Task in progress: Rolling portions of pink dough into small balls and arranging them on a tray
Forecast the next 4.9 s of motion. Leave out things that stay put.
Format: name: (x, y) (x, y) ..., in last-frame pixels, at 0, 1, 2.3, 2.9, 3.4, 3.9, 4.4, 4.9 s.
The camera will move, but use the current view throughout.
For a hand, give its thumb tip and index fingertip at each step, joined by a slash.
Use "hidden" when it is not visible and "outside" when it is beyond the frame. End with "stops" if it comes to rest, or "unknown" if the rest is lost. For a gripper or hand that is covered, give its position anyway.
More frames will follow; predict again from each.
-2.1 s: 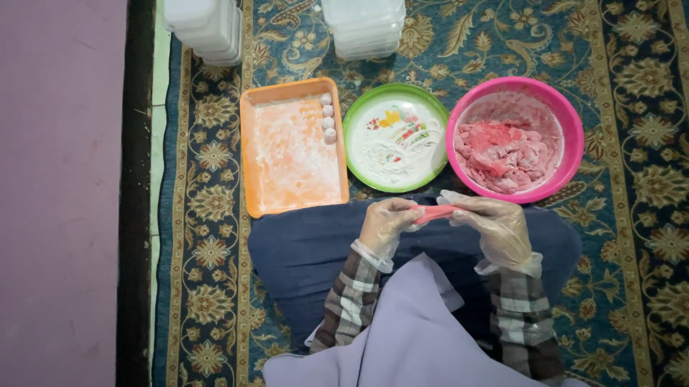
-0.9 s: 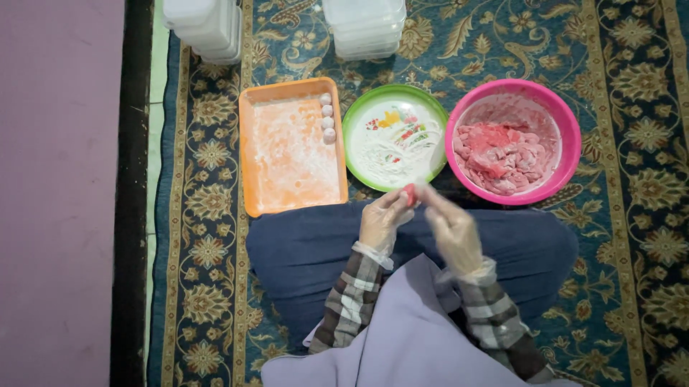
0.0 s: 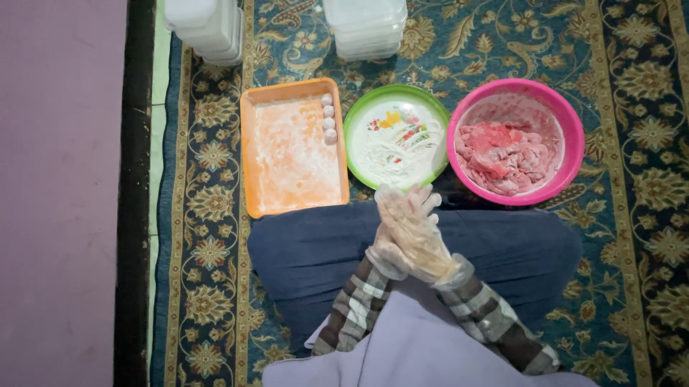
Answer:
small pink dough portion: hidden hidden (402, 203) (401, 205) (400, 207) (401, 206) (402, 205) (389, 220)
left hand: (398, 204)/(419, 188) (395, 173)/(432, 175) (370, 193)/(404, 176) (376, 190)/(414, 178) (360, 186)/(399, 171) (375, 204)/(403, 175) (358, 184)/(404, 168) (361, 182)/(407, 172)
right hand: (382, 235)/(377, 195) (369, 268)/(372, 215) (388, 217)/(401, 170) (370, 258)/(381, 201) (396, 242)/(403, 192) (377, 253)/(380, 197) (398, 243)/(406, 189) (397, 273)/(399, 208)

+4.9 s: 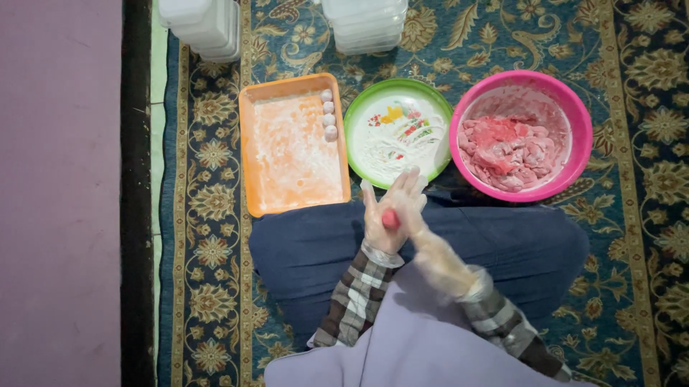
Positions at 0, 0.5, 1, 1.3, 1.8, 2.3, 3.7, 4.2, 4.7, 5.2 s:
small pink dough portion: (390, 219) (388, 228) (399, 219) (406, 213) (405, 213) (404, 213) hidden (402, 207) (401, 215) (397, 201)
left hand: (362, 181)/(408, 170) (360, 182)/(404, 171) (374, 185)/(416, 172) (362, 182)/(405, 167) (377, 183)/(417, 171) (369, 183)/(419, 168) (381, 182)/(414, 170) (371, 182)/(410, 166) (367, 180)/(408, 165) (371, 188)/(391, 175)
right hand: (397, 274)/(400, 208) (389, 295)/(387, 236) (374, 243)/(384, 184) (402, 261)/(414, 201) (369, 276)/(370, 206) (396, 260)/(409, 199) (370, 282)/(376, 210) (393, 244)/(407, 184) (417, 243)/(418, 197) (391, 209)/(393, 188)

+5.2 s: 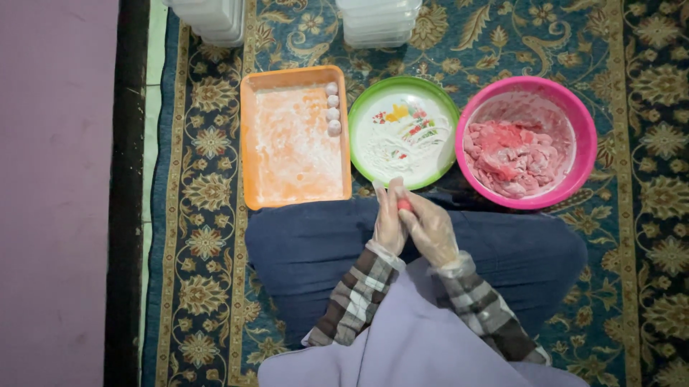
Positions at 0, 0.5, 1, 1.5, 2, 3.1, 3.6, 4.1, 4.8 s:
small pink dough portion: (404, 204) (416, 156) (407, 152) (407, 152) (413, 149) (399, 143) (400, 147) (395, 143) (393, 146)
left hand: (378, 189)/(398, 177) (347, 176)/(365, 167) (353, 178)/(365, 169) (379, 144)/(372, 129) (397, 158)/(398, 152) (391, 150)/(389, 143) (394, 150)/(393, 147) (381, 144)/(383, 146) (387, 156)/(386, 149)
right hand: (399, 212)/(402, 192) (417, 156)/(418, 152) (418, 150)/(417, 143) (436, 169)/(435, 159) stops

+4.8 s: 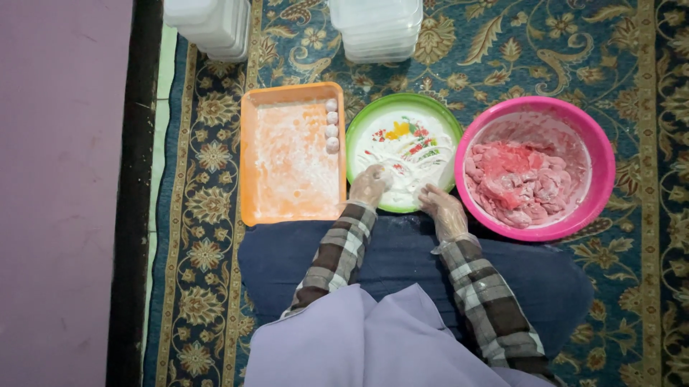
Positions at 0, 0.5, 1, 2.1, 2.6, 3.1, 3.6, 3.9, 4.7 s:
small pink dough portion: (385, 174) (381, 176) (390, 163) (387, 171) (395, 172) (371, 164) (348, 157) (324, 159) (331, 160)
left hand: (382, 181)/(382, 173) (382, 182)/(383, 172) (386, 162)/(389, 158) (385, 168)/(384, 165) (398, 174)/(390, 176) (394, 177)/(393, 163) (353, 157)/(345, 153) (333, 156)/(330, 154) (370, 158)/(368, 153)
right hand: (430, 198)/(429, 186) (426, 198)/(428, 186) (425, 199)/(429, 186) (427, 200)/(427, 186) (426, 198)/(427, 185) (428, 199)/(427, 186) (428, 199)/(426, 187) (431, 201)/(429, 188) (383, 204)/(388, 185)

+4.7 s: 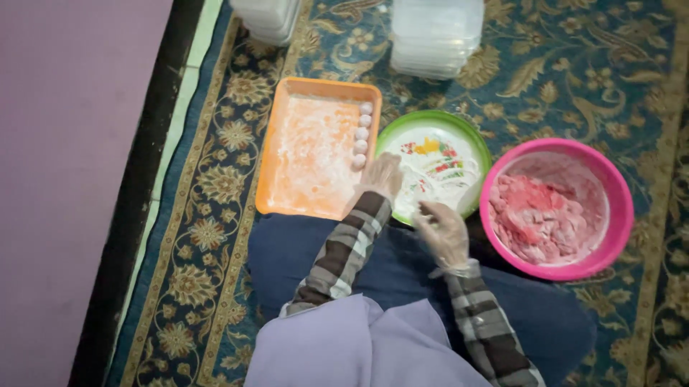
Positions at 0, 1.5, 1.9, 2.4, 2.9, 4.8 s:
left hand: (400, 170)/(399, 165) (478, 211)/(496, 209) (481, 221)/(504, 227) (489, 222)/(494, 216) (486, 233)/(473, 201) (468, 205)/(488, 208)
right hand: (414, 219)/(423, 201) (465, 237)/(469, 224) (459, 240)/(459, 235) (465, 260)/(468, 254) (479, 234)/(476, 235) (429, 270)/(448, 248)

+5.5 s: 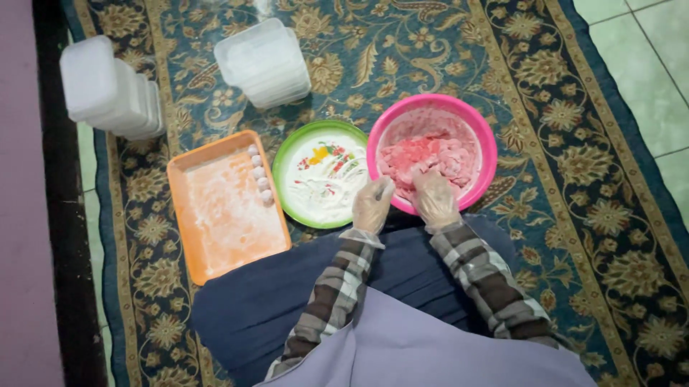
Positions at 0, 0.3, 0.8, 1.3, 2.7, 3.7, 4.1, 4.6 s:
small pink dough portion: hidden hidden (421, 190) (426, 184) (433, 182) (326, 207) (316, 208) (330, 202)
left hand: (396, 185)/(391, 178) (410, 184)/(413, 176) (424, 197)/(421, 179) (418, 191)/(420, 177) (418, 187)/(418, 179) (335, 198)/(333, 201) (321, 202)/(320, 203) (316, 202)/(314, 201)
right hand: (405, 193)/(418, 182) (412, 178)/(415, 179) (419, 187)/(417, 183) (418, 183)/(423, 174) (445, 177)/(433, 171) (319, 220)/(322, 194) (319, 205)/(324, 195) (342, 195)/(347, 186)

